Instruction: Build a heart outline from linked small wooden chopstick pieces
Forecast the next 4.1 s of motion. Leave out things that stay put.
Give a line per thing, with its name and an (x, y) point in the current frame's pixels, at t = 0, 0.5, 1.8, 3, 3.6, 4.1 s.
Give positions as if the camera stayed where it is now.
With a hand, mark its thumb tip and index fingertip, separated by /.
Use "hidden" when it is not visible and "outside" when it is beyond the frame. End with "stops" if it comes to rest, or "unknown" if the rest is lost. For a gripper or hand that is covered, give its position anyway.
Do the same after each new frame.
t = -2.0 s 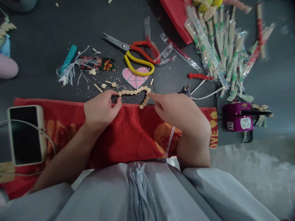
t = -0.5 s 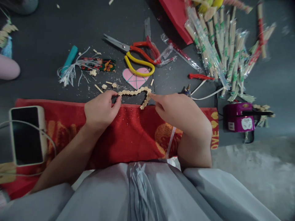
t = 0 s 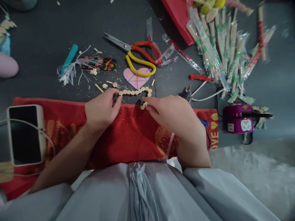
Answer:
left hand: (119, 97)/(117, 92) (119, 96)/(118, 93) (118, 96)/(115, 96) (119, 96)/(117, 90) (120, 99)/(117, 106) (121, 100)/(117, 108)
right hand: (152, 104)/(146, 101) (148, 106)/(144, 111) (145, 106)/(142, 109) (133, 99)/(125, 93) (133, 102)/(124, 92) (134, 103)/(125, 95)

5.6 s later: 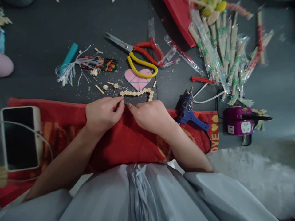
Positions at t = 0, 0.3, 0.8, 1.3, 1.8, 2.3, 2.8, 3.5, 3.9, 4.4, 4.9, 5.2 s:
left hand: (122, 100)/(122, 98) (122, 100)/(122, 98) (122, 101)/(122, 98) (122, 100)/(122, 98) (122, 100)/(122, 98) (122, 101)/(122, 98) (122, 100)/(122, 99) (120, 101)/(122, 99) (120, 102)/(123, 99) (126, 104)/(133, 95) (123, 101)/(128, 89) (122, 100)/(129, 90)
right hand: (134, 109)/(129, 106) (133, 109)/(129, 107) (133, 110)/(129, 106) (133, 110)/(128, 106) (134, 110)/(129, 106) (133, 110)/(129, 107) (134, 110)/(129, 106) (158, 99)/(152, 93) (156, 104)/(143, 94) (153, 106)/(139, 95) (151, 103)/(140, 89) (154, 97)/(143, 87)

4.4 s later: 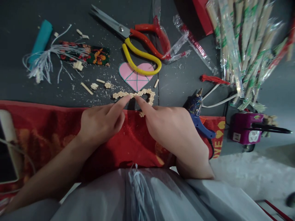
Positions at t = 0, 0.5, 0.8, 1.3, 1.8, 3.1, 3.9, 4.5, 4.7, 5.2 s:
left hand: (119, 109)/(129, 96) (117, 104)/(123, 89) (116, 103)/(124, 89) (114, 102)/(121, 88) (111, 102)/(120, 90) (110, 100)/(113, 92) (114, 99)/(115, 93) (113, 99)/(115, 93) (114, 99)/(115, 93) (111, 102)/(114, 92)
right hand: (152, 111)/(136, 97) (150, 108)/(137, 89) (154, 101)/(141, 86) (159, 96)/(145, 86) (159, 95)/(145, 88) (164, 96)/(150, 88) (156, 98)/(152, 89) (158, 98)/(152, 87) (150, 102)/(139, 92) (133, 109)/(119, 97)

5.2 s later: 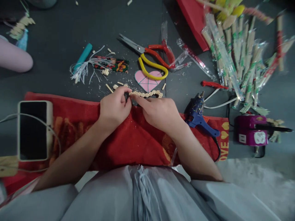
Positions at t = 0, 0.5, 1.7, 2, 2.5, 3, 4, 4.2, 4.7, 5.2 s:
small flower-shaped wooden cluster: (126, 85) (126, 85) (126, 99) (127, 95) (135, 106) (132, 103) (127, 97) stops
left hand: (127, 99)/(130, 92) (116, 89)/(120, 83) (125, 101)/(124, 100) (127, 98)/(125, 95) (135, 109)/(132, 106) (136, 118)/(131, 119) (128, 99)/(126, 99) stops
right hand: (145, 105)/(133, 96) (145, 106)/(133, 95) (144, 106)/(132, 95) (145, 106)/(133, 95) (134, 111)/(134, 105) (140, 115)/(141, 116) (143, 111)/(147, 116) (144, 111)/(148, 117) (144, 109)/(134, 99) (144, 110)/(134, 96)

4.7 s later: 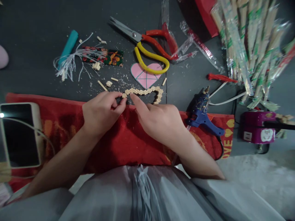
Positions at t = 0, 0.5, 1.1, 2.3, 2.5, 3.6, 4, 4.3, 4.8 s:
right hand: (142, 109)/(131, 97) (142, 110)/(131, 94) (141, 110)/(130, 93) (140, 114)/(137, 114) (140, 114)/(137, 115) (141, 117)/(137, 116) (141, 117)/(137, 116) (144, 108)/(135, 100) (145, 108)/(132, 91)

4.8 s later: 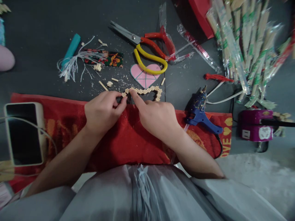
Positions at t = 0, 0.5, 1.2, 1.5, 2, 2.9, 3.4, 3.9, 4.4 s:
right hand: (144, 107)/(132, 90) (142, 106)/(131, 90) (140, 108)/(130, 98) (145, 104)/(138, 91) stops

